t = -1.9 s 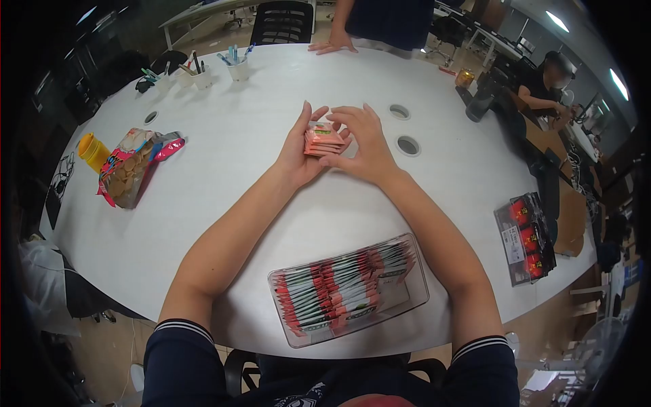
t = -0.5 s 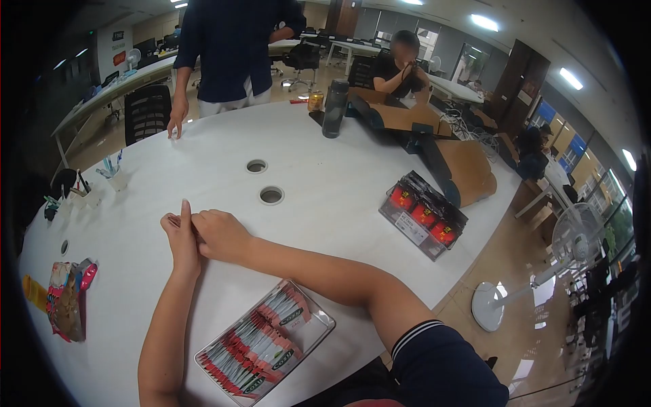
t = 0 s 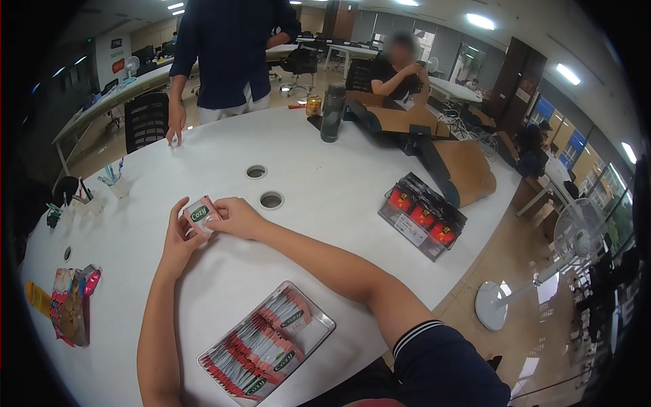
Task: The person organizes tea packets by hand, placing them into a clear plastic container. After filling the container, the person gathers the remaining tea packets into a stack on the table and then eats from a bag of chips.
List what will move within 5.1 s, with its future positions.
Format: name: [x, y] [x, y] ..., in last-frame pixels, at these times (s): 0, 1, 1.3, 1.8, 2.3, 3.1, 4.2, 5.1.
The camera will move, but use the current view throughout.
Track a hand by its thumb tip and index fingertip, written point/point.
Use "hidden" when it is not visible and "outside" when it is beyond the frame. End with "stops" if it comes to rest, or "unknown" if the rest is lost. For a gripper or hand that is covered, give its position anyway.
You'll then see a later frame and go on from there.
stack of pink tea packets: [201, 215] [205, 225] [204, 223] [246, 265] [296, 318] [293, 317] hidden hidden
clear plastic container of tea packets: [267, 343] [267, 343] [267, 343] [267, 343] [267, 343] [267, 343] [277, 335] [322, 237]
left hand: [207, 233]/[192, 201] [207, 240]/[198, 221] [201, 234]/[195, 220] [249, 297]/[221, 225] [242, 311]/[235, 260] [227, 302]/[230, 268] [282, 399]/[189, 336] [325, 296]/[270, 222]
right hand: [210, 228]/[212, 219] [209, 229]/[205, 213] [210, 224]/[209, 218] [257, 257]/[244, 238] [302, 311]/[292, 301] [303, 332]/[275, 295] [466, 289]/[462, 267] [424, 249]/[466, 217]

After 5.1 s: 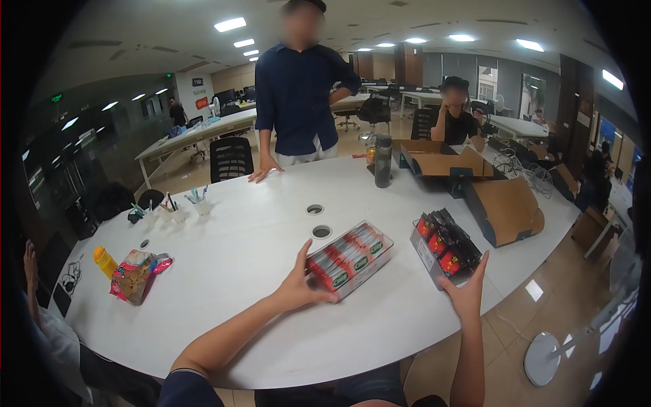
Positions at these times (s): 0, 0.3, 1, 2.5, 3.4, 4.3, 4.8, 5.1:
clear plastic container of tea packets: [349, 259] [359, 250] stops
left hand: [337, 301]/[308, 241] [334, 279]/[309, 231] [189, 236]/[220, 216] [235, 280]/[227, 265] [186, 235]/[164, 199] [129, 374]/[66, 287] [103, 361]/[52, 286] [116, 382]/[65, 318]
right hand: [443, 280]/[489, 251] [444, 273]/[483, 244] [255, 241]/[253, 207] [360, 251]/[357, 247] [362, 247]/[360, 245] [370, 239]/[370, 239] stops

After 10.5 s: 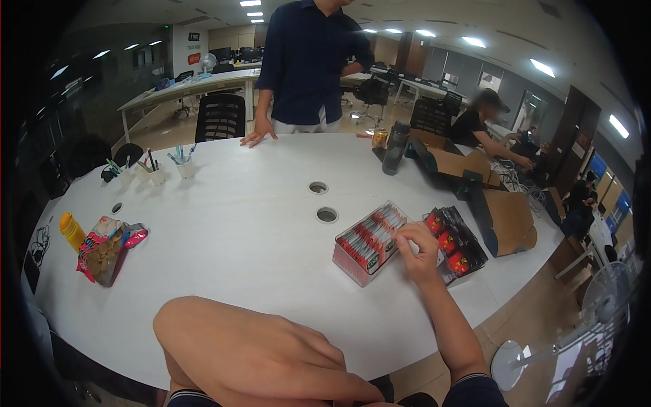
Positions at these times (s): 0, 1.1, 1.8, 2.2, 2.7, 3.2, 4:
pink bag of chips: [107, 249] [107, 249] [124, 242] [191, 253] [208, 243] [207, 245] [211, 247]
left hand: outside/[371, 395] [213, 262]/[210, 253] [116, 280]/[104, 255] [172, 290]/[154, 261] [149, 225]/[168, 223] [162, 231]/[174, 236] [162, 233]/[174, 239]
right hand: [399, 237]/[397, 237] [404, 237]/[401, 238] [402, 240]/[399, 240] [283, 292]/[281, 287] [199, 281]/[200, 278] [213, 274]/[210, 270] [333, 335]/[313, 319]

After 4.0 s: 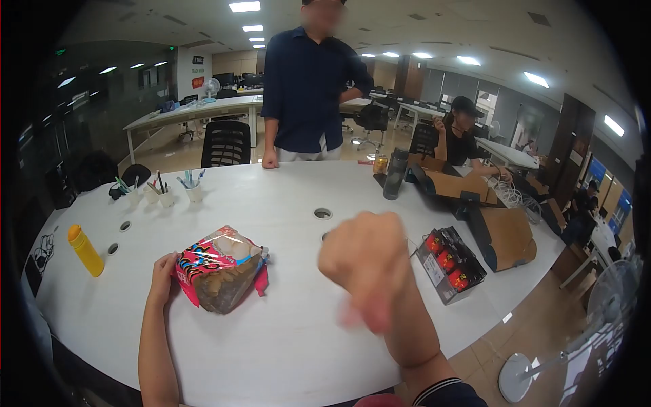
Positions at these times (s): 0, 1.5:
right hand: [343, 330]/[327, 316] [239, 303]/[238, 294]

